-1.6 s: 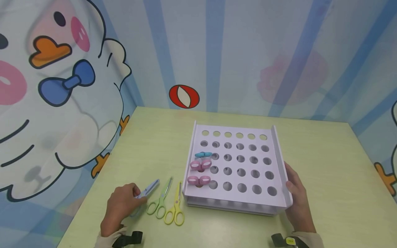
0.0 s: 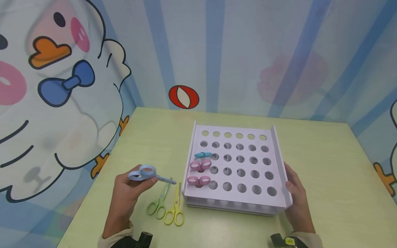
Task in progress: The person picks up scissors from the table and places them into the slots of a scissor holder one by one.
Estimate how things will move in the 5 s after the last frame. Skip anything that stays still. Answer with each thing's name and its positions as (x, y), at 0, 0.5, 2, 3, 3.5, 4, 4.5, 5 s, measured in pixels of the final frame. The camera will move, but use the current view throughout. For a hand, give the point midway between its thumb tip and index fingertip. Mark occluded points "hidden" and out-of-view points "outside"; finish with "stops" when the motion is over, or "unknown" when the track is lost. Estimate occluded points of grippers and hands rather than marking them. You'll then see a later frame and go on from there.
light blue scissors: (152, 176) (175, 168) (226, 180) (231, 184) stops
left hand: (159, 170) (180, 163) (226, 177) (227, 179) (223, 171) (218, 168) (194, 163) (174, 170)

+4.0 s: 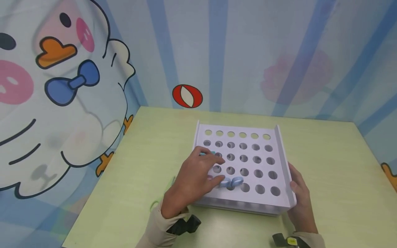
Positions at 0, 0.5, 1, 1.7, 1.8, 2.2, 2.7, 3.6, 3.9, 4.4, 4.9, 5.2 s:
green scissors: (161, 200) (161, 200) (161, 200) (165, 197) (165, 197) (165, 197) (165, 195) (166, 192) (162, 186) (157, 180) (155, 174) (161, 171)
left hand: (221, 167) (197, 162) (177, 169) (168, 190) (168, 191) (167, 194) (165, 195) (168, 187) (167, 182) (163, 173) (162, 168) (167, 165)

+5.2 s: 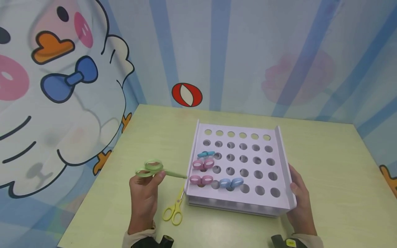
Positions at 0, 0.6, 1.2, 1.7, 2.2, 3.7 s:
green scissors: (161, 172) (186, 161) (206, 157) (220, 159) (230, 165) (231, 172)
left hand: (166, 165) (191, 158) (209, 156) (220, 157) (230, 161) (231, 162)

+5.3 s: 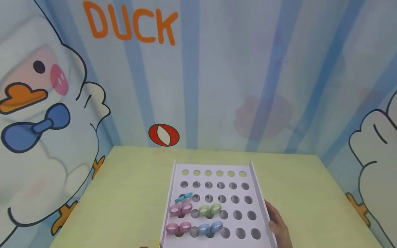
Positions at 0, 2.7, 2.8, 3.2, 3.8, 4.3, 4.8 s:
yellow scissors: hidden hidden hidden (145, 240) (139, 235) (144, 228) (157, 213)

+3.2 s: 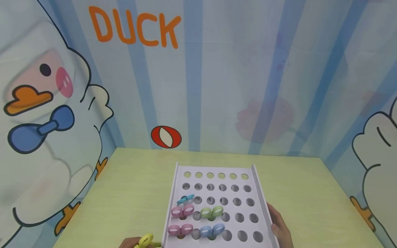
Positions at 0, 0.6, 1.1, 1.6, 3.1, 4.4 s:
yellow scissors: (147, 242) (141, 236) (146, 229) (159, 214) (192, 189) hidden
left hand: (154, 236) (151, 226) (156, 217) (168, 206) (194, 185) unknown

